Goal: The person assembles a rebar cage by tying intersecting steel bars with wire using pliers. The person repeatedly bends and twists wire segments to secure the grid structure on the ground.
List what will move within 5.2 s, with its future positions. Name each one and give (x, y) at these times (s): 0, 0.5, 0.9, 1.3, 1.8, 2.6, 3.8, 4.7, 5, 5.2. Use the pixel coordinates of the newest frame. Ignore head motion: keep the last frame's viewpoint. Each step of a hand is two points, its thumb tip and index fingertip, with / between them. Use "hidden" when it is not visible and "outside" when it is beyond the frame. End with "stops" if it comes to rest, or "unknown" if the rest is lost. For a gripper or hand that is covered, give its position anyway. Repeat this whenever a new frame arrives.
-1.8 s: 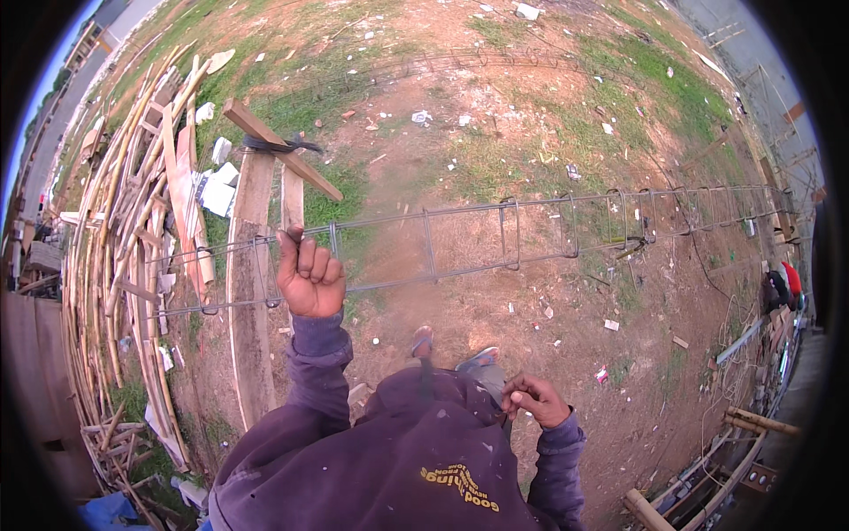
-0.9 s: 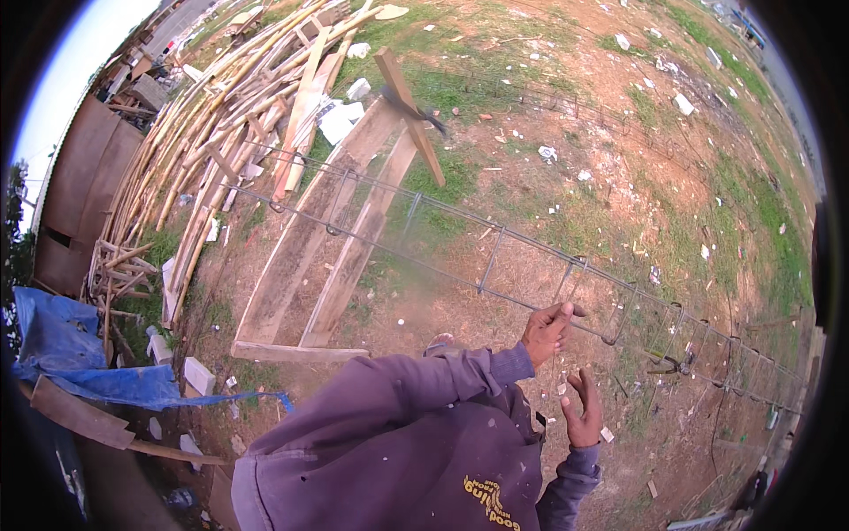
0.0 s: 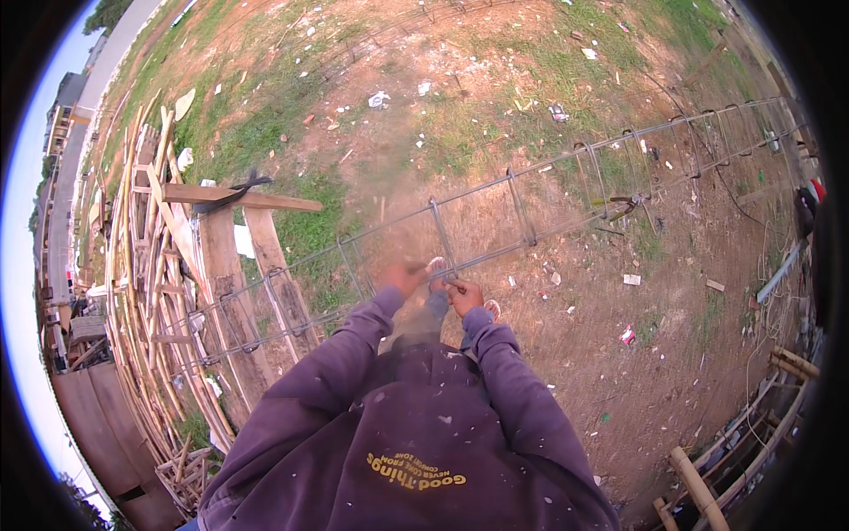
thin piece of tie wire: (439, 276) (451, 279) stops
left hand: (428, 273)/(423, 267) (445, 271)/(444, 266) (447, 284)/(448, 274) (457, 271)/(447, 281) (456, 272)/(447, 279) (462, 275)/(450, 286) (453, 279)/(444, 282) stops
right hand: (448, 290)/(444, 284) (452, 290)/(450, 292) (453, 286)/(447, 292) (452, 284)/(447, 286) (452, 286)/(450, 289) (465, 261)/(471, 247) (444, 309)/(444, 303) (465, 309)/(465, 293) (473, 315)/(474, 304) (492, 301)/(496, 294)

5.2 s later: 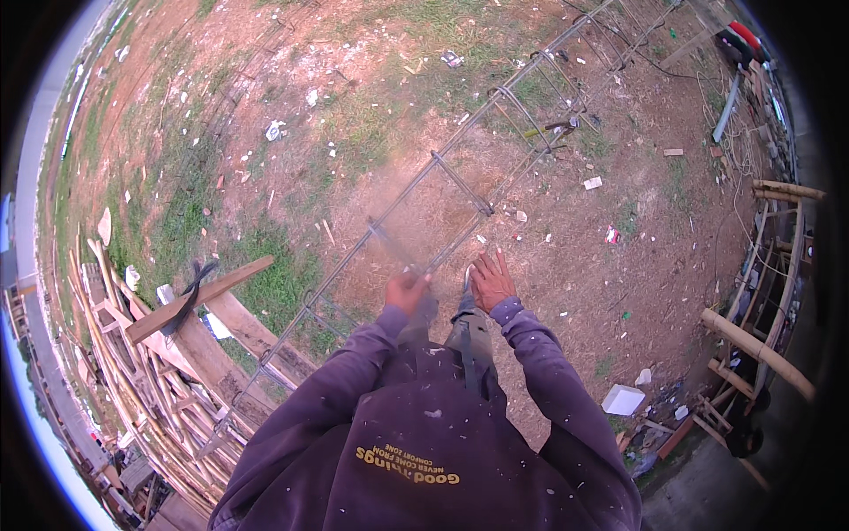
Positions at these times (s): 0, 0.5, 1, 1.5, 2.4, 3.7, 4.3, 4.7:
pliers with yellow-green handles: (554, 131) (554, 131) (554, 131) (554, 131) (545, 235) (471, 278) (483, 306) (484, 277)
left hand: (427, 276)/(421, 289) (423, 279)/(417, 290) (429, 279)/(423, 289) (425, 279)/(420, 289) (427, 277)/(421, 288) (433, 268)/(432, 274) stops
right hand: (474, 281)/(474, 272) (457, 260)/(463, 258) (474, 348)/(484, 348) (560, 185)/(578, 170) (523, 222)/(523, 219) (470, 289)/(481, 282) (470, 317)/(477, 306) (487, 284)/(500, 272)

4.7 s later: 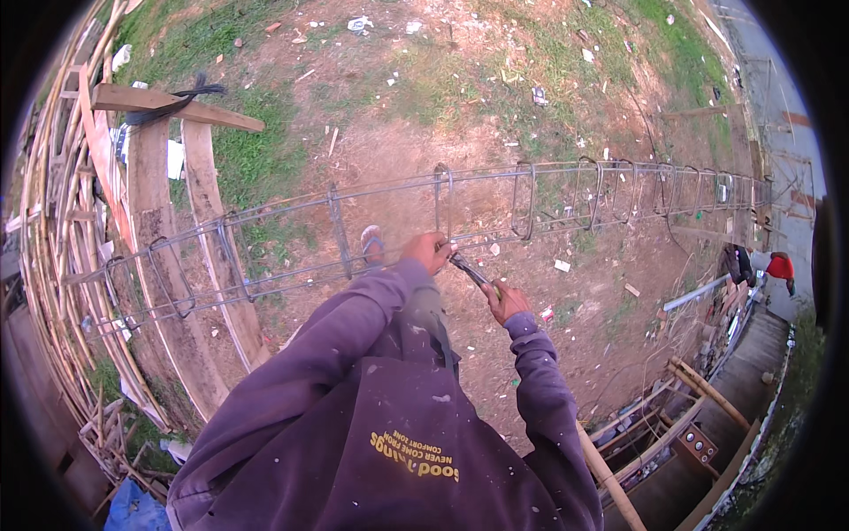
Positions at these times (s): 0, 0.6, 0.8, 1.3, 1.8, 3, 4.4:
pliers with yellow-green handles: (478, 279) (484, 293) (484, 281) (489, 260) (484, 292) (466, 272) (477, 291)
left hand: (453, 247)/(442, 249) (454, 250)/(439, 253) (454, 245)/(440, 249) (453, 242)/(439, 249) (456, 274)/(460, 276) (458, 244)/(466, 263) (476, 256)/(479, 259)
right hand: (483, 287)/(494, 284) (478, 313)/(490, 308) (494, 305)/(510, 283) (502, 275)/(513, 260) (490, 323)/(491, 318) (488, 304)/(497, 282) (478, 320)/(479, 313)

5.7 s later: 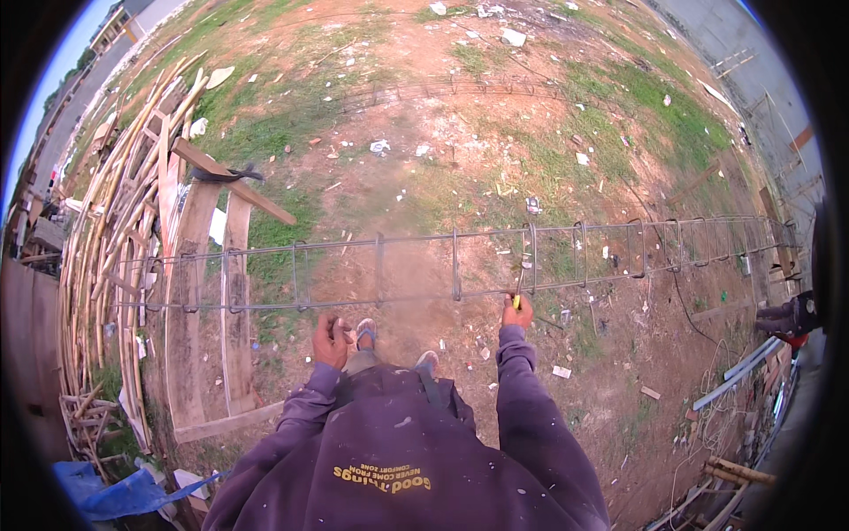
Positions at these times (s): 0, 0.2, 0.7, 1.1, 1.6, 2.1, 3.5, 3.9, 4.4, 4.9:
thin piece of tie wire: hidden hidden (435, 300) (407, 325) (404, 296) (395, 266) (380, 277) (375, 280) (375, 278) (388, 242)
left hand: (342, 319)/(342, 320) (346, 317)/(346, 317) (386, 307)/(387, 304) (388, 300)/(384, 290) (356, 268)/(364, 268) (348, 229)/(358, 233) (380, 234)/(382, 233) (370, 232)/(376, 235) (391, 238)/(384, 249) (392, 240)/(384, 250)
right hand: (509, 296)/(514, 289) (500, 310)/(504, 308) (444, 307)/(440, 302) (406, 330)/(408, 332) (403, 299)/(406, 297) (395, 268)/(400, 266) (374, 277)/(385, 278) (373, 281)/(371, 282) (371, 279)/(370, 281) (384, 242)/(392, 245)

